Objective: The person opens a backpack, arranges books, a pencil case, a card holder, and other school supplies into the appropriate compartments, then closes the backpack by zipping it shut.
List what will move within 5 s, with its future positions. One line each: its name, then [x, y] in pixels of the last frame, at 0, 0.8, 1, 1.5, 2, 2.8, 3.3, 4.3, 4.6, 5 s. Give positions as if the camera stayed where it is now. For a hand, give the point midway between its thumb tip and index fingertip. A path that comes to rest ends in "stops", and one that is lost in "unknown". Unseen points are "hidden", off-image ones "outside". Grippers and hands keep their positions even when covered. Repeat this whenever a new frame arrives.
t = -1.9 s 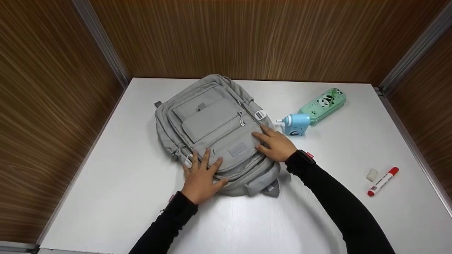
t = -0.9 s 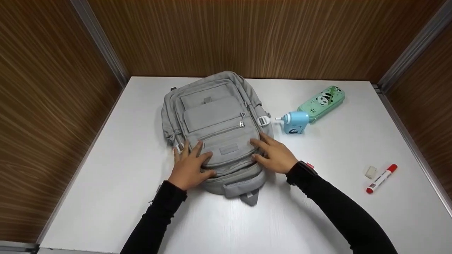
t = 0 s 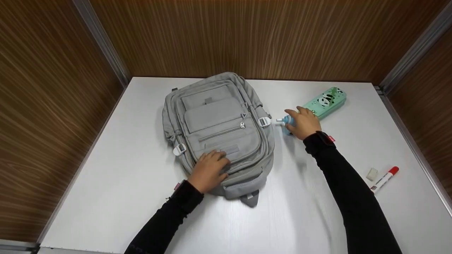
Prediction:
blue crank pencil sharpener: [291, 123] [292, 125] [294, 127] [288, 131] [271, 132] [226, 130] hidden hidden hidden hidden
left hand: [232, 168] [229, 159] [229, 158] [226, 142] [219, 121] [214, 112] [213, 111] [216, 116] stops
right hand: [290, 117] [291, 123] [292, 124] [287, 127] [269, 133] [224, 130] [215, 126] [214, 133] [210, 131] [217, 132]

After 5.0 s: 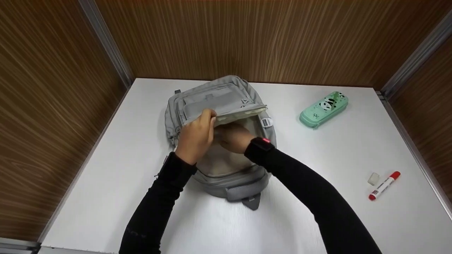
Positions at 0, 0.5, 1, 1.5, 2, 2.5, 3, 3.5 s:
green panda pencil case: [324, 109] [324, 109] [325, 108] [324, 108] [327, 110] [330, 111] [335, 112] hidden
right hand: [220, 133] [273, 118] [312, 109] [312, 114] [315, 115] [316, 117] [328, 115] unknown

